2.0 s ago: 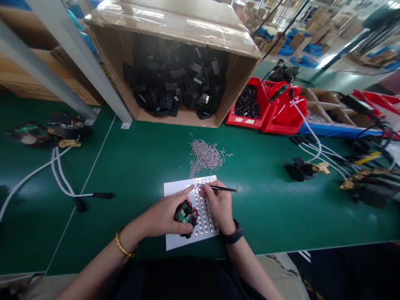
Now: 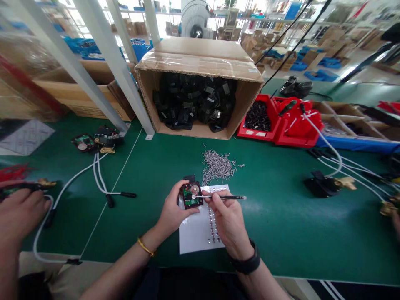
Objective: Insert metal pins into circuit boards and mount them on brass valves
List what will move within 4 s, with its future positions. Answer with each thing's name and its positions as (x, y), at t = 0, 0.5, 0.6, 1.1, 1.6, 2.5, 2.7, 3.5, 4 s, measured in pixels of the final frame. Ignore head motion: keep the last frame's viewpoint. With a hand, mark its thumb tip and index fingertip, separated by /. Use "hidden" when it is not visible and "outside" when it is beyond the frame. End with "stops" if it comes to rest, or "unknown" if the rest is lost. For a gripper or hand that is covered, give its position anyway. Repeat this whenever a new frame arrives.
black metal tweezers: (224, 197) (224, 197) (223, 196) (223, 195) (224, 193) (249, 144) (253, 135) (270, 190) hidden
brass valve actuator with circuit board and white cable: (191, 194) (193, 193) (194, 194) (193, 194) (193, 193) (195, 192) (195, 192) (206, 207) (209, 205)
black plastic cover: hidden hidden hidden hidden hidden (214, 124) (237, 133) (260, 202) (220, 204)
right hand: (214, 194)/(215, 195) (211, 193)/(212, 193) (211, 193)/(212, 193) (209, 192)/(210, 193) (209, 191)/(210, 192) (215, 126)/(215, 124) (243, 139)/(240, 145) (262, 194)/(248, 188) (222, 205)/(216, 189)

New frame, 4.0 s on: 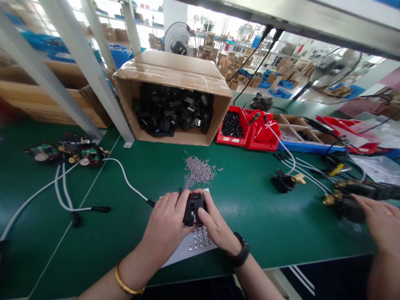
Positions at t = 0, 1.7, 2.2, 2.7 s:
brass valve actuator with circuit board and white cable: (189, 210) (180, 207) stops
black plastic cover: (199, 208) (183, 205) stops
left hand: (194, 219)/(190, 194) (179, 198)/(183, 192) (176, 200)/(179, 195) (177, 196)/(178, 195)
right hand: (200, 208)/(195, 193) (178, 214)/(183, 205) (175, 219)/(181, 204) (180, 214)/(182, 203)

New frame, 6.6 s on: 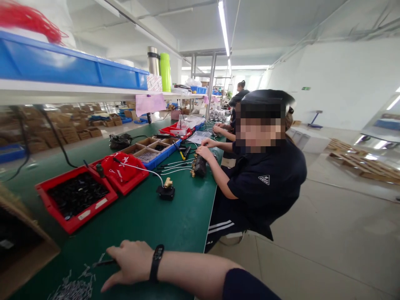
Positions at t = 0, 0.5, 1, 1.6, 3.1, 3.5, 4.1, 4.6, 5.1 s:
black metal tweezers: (105, 263) (80, 286) (120, 278) outside outside (95, 253) outside outside outside
right hand: outside/(107, 261) outside/(94, 285) outside outside outside (99, 262)/(99, 262) outside outside outside

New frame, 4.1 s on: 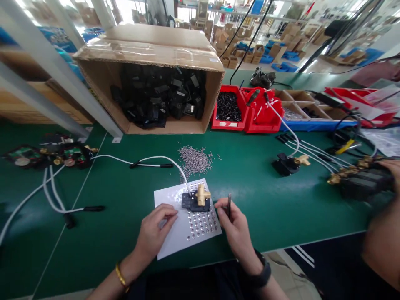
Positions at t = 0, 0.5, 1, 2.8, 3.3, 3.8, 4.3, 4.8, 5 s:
black metal tweezers: (229, 207) (217, 219) (218, 227) hidden hidden (257, 206) (183, 207) (191, 219) (231, 210)
brass valve actuator with circuit board and white cable: (196, 199) (197, 199) (196, 199) (271, 168) stops
black plastic cover: (196, 205) (196, 205) (196, 205) (268, 174) stops
brass valve actuator with circuit board and white cable: (76, 155) (76, 155) (76, 155) (61, 159) outside (96, 182) (165, 204) (157, 209) (152, 208)
left hand: (175, 214)/(178, 214) (188, 217)/(191, 216) (191, 212)/(189, 216) (74, 168)/(61, 145) (16, 151)/outside unknown
right hand: (221, 208)/(216, 208) (215, 217)/(210, 217) (215, 218)/(206, 213) unknown

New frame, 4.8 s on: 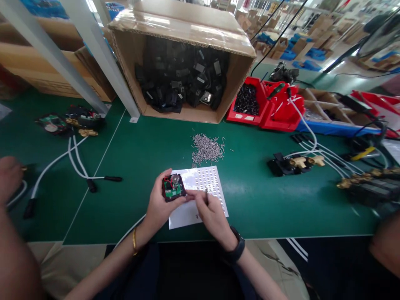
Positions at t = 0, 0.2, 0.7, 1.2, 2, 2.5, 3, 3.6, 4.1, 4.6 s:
black metal tweezers: (206, 197) (245, 195) (222, 182) (221, 179) (220, 178) (215, 178) (214, 178) (215, 176) stops
brass valve actuator with circuit board and white cable: (173, 187) (171, 184) (192, 195) (190, 192) (184, 174) stops
left hand: (185, 197)/(169, 171) (178, 194)/(170, 172) (196, 215)/(199, 187) (194, 210)/(198, 175) (191, 189)/(182, 167) (192, 190)/(182, 165) (193, 190)/(183, 165) stops
right hand: (203, 194)/(191, 191) (249, 184)/(222, 190) (209, 177)/(208, 179) (208, 176)/(207, 180) (212, 175)/(213, 177) (203, 175)/(205, 176) (201, 175)/(203, 176) stops

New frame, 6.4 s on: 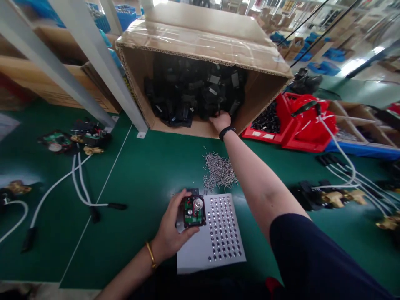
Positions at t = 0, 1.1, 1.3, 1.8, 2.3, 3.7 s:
black metal tweezers: hidden (252, 151) (290, 224) hidden hidden (222, 233)
brass valve actuator with circuit board and white cable: (194, 210) (194, 209) (194, 210) (208, 225) (221, 233) (198, 223)
black plastic cover: hidden (239, 139) (272, 198) (288, 216) (240, 237) (201, 222)
left hand: (197, 227)/(186, 194) (195, 217)/(191, 195) (196, 219)/(191, 195) (212, 241)/(200, 202) (224, 244)/(222, 214) (204, 220)/(204, 201)
right hand: (212, 121)/(214, 117) (245, 144)/(244, 149) (283, 204)/(281, 211) (277, 224)/(278, 206) (242, 232)/(229, 215) (203, 235)/(206, 216)

